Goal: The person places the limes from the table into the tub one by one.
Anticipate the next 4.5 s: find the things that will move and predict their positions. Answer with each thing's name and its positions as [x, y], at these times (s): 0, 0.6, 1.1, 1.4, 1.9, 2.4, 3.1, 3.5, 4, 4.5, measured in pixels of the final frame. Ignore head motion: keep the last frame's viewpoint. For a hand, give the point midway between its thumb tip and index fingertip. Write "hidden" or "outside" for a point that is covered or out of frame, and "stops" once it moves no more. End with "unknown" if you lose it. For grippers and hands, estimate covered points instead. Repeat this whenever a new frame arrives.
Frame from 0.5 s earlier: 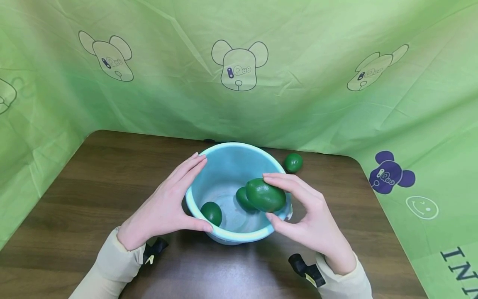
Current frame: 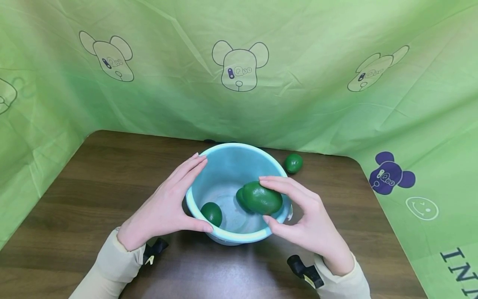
green lime: [262, 198] [258, 200] [239, 199] [227, 198] stops

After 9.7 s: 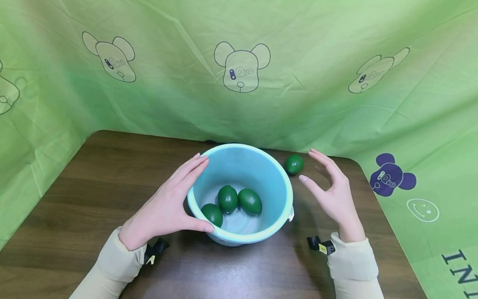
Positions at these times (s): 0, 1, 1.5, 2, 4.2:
right hand: [319, 165] [319, 157] [319, 156] [317, 155] [309, 159]

